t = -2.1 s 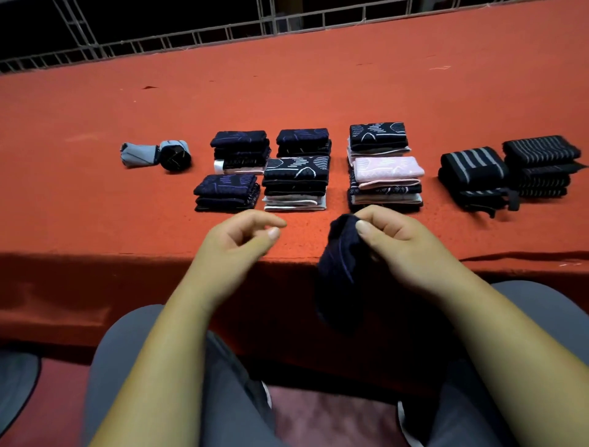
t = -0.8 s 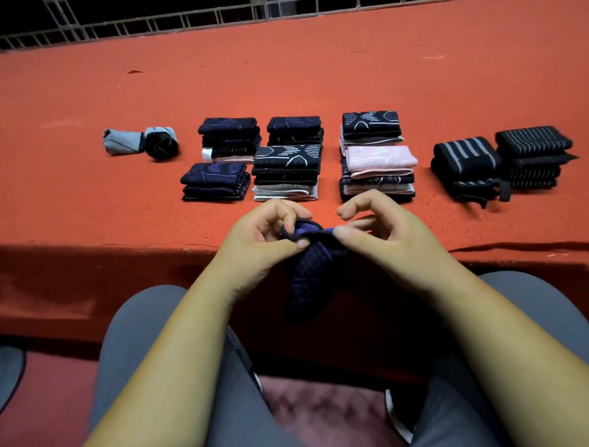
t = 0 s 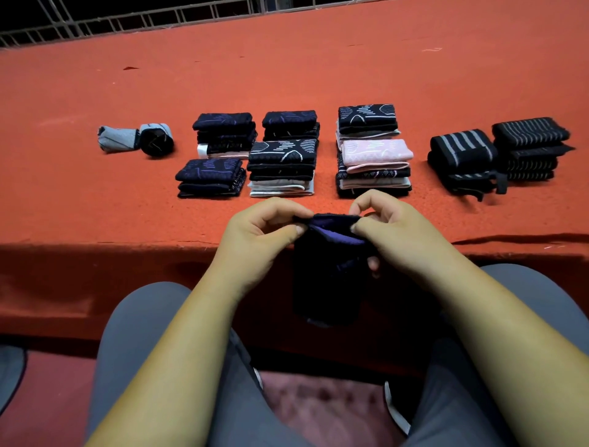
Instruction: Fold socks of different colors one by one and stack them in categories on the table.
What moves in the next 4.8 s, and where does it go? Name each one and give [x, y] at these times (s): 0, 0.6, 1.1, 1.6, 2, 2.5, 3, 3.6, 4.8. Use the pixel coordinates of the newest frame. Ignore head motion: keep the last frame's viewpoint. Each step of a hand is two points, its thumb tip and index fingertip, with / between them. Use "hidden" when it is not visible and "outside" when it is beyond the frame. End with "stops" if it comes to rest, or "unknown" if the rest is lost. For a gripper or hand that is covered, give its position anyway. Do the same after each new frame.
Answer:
navy sock with purple pattern: [329, 267] [342, 267] [321, 264] [325, 258] [331, 250] [330, 244] [326, 242] [335, 248] [322, 231]
left hand: [298, 231]/[306, 216] [333, 277]/[336, 228] [317, 231]/[310, 215] [293, 208]/[301, 205] [296, 221]/[307, 214] [302, 223]/[313, 221] [291, 223]/[304, 206] [309, 235]/[311, 220] [296, 227]/[300, 203]
right hand: [357, 230]/[354, 224] [370, 224]/[351, 218] [349, 213]/[347, 224] [352, 210]/[346, 231] [350, 218]/[343, 218] [350, 221]/[340, 211] [359, 221]/[342, 200] [353, 222]/[349, 213] [348, 222]/[338, 209]

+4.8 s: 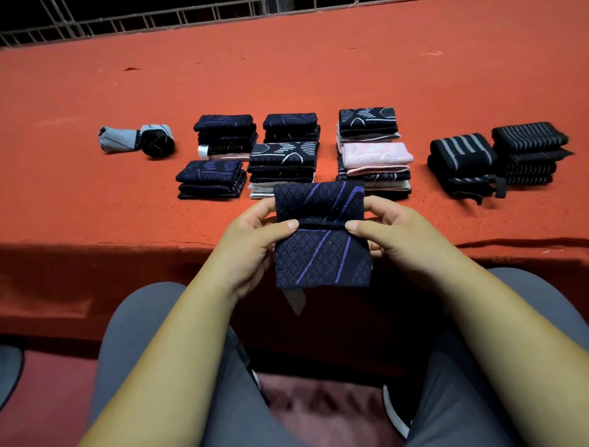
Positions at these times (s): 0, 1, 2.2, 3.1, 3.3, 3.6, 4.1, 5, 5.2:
navy sock with purple pattern: [322, 234] [321, 238] [306, 216] [223, 166] [213, 151] [210, 162] [216, 169] [206, 166] [206, 166]
left hand: [295, 230]/[300, 206] [284, 210]/[304, 212] [274, 212]/[274, 202] [183, 175]/[186, 163] [173, 157]/[177, 144] [171, 166]/[178, 156] [181, 171]/[189, 168] [140, 171]/[151, 164] [134, 172]/[143, 167]
right hand: [348, 225]/[338, 212] [363, 220]/[343, 221] [334, 224]/[338, 205] [243, 178]/[241, 162] [228, 165]/[220, 156] [225, 176]/[219, 165] [226, 199]/[226, 163] [174, 140]/[168, 147] [168, 140]/[158, 138]

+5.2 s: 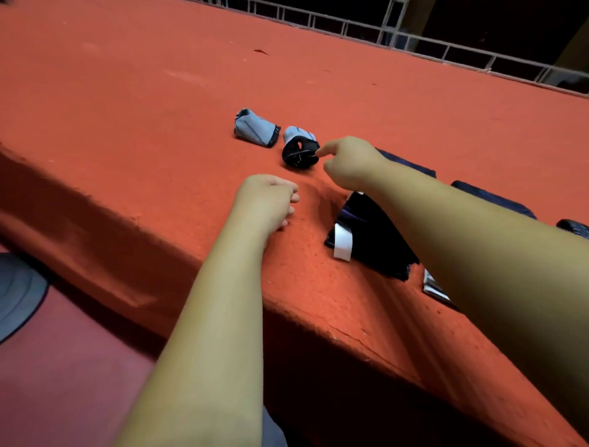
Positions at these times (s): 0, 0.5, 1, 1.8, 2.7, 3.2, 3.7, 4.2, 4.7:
black sock with white pattern and gray lining: [300, 148] [299, 154] [346, 157] [544, 353] [506, 422] [521, 439] [529, 425] [511, 380] [512, 378]
left hand: [287, 188]/[301, 188] [274, 178]/[288, 175] [356, 162]/[346, 180] [530, 323]/[543, 351] [529, 315]/[521, 335] [577, 382]/[560, 373] outside/[587, 386] [559, 358]/[547, 349] [523, 355]/[544, 337]
right hand: [334, 163]/[317, 154] [332, 153]/[317, 154] [427, 154]/[374, 141] outside outside outside outside outside/[588, 387] outside

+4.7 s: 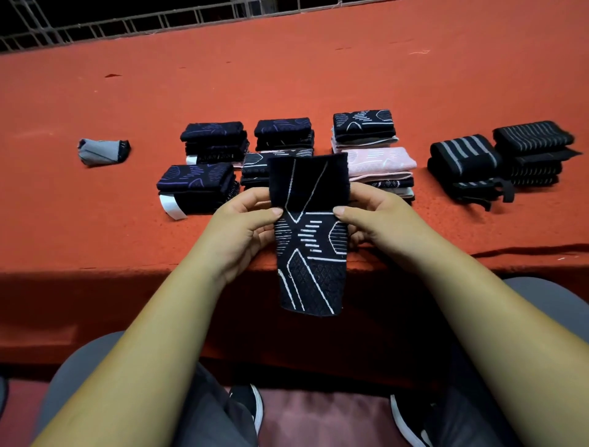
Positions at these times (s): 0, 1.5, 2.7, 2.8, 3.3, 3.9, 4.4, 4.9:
black sock with white pattern and gray lining: [311, 236] [309, 256] [311, 237] [315, 235] [312, 224] [317, 230] [298, 204] [286, 198]
left hand: [280, 217]/[287, 200] [281, 218]/[288, 223] [293, 226]/[290, 204] [295, 220]/[295, 206] [294, 224]/[290, 203] [278, 201]/[302, 215] [277, 205]/[285, 196] [269, 206]/[265, 198]
right hand: [339, 214]/[326, 201] [341, 222]/[323, 205] [325, 228]/[321, 229] [327, 223]/[321, 223] [333, 224]/[318, 204] [338, 226]/[320, 212] [320, 219]/[323, 167] [320, 211]/[309, 195]

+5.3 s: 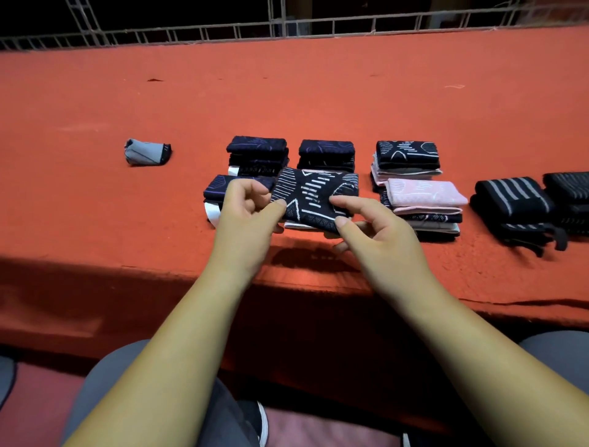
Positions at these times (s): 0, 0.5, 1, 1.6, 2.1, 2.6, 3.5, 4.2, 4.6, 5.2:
black sock with white pattern and gray lining: [315, 197] [264, 164] [235, 168] [238, 183] stops
black sock with white pattern and gray lining: [147, 153] [147, 153] [147, 153] [147, 153] [147, 153] [147, 153] [173, 194] [294, 245] [330, 239] [335, 220]
left hand: [283, 205]/[269, 195] [229, 168]/[218, 166] [206, 165]/[199, 168] [214, 185]/[213, 187] [128, 191]/[136, 191] [119, 196]/[123, 196] [129, 172]/[123, 169] [274, 211]/[268, 226] [298, 214]/[292, 233] [252, 188]/[263, 195]
right hand: [341, 220]/[333, 198] [291, 178]/[275, 166] [259, 157]/[246, 162] [252, 177]/[249, 182] [185, 162]/[190, 170] [167, 184]/[167, 173] [134, 164]/[134, 166] [289, 220]/[302, 223] [382, 225]/[388, 238] [437, 216]/[439, 226]

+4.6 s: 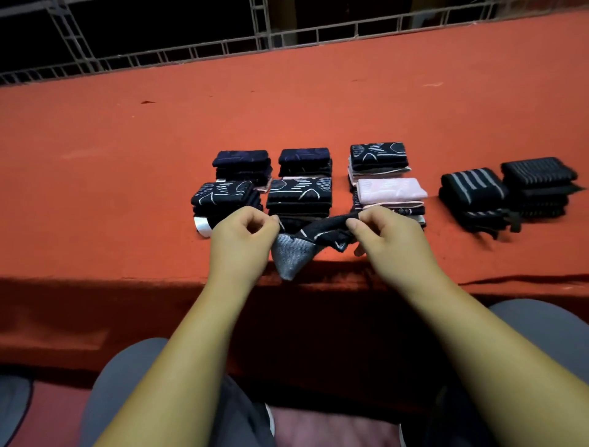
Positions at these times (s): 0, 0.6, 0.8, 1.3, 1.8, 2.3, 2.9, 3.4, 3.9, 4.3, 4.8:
black sock with white pattern and gray lining: [311, 240] [315, 221] [311, 250] [323, 295] [318, 295] [320, 304] [326, 288] [316, 285] [320, 279] [325, 260] [329, 275]
left hand: [274, 218]/[269, 236] [233, 199]/[244, 204] [252, 200]/[262, 204] [304, 215]/[309, 221] [284, 242]/[292, 247] [293, 243]/[299, 248] [311, 253]/[307, 228] [304, 246]/[298, 246] [299, 237]/[306, 239] [304, 240]/[308, 232] [296, 247]/[307, 236]
right hand: [350, 222]/[356, 233] [395, 210]/[397, 219] [385, 229]/[389, 263] [335, 251]/[330, 229] [351, 265]/[339, 267] [359, 255]/[348, 258] [349, 264]/[338, 230] [353, 246]/[347, 248] [344, 251]/[337, 245] [348, 243]/[341, 239] [361, 249]/[339, 237]

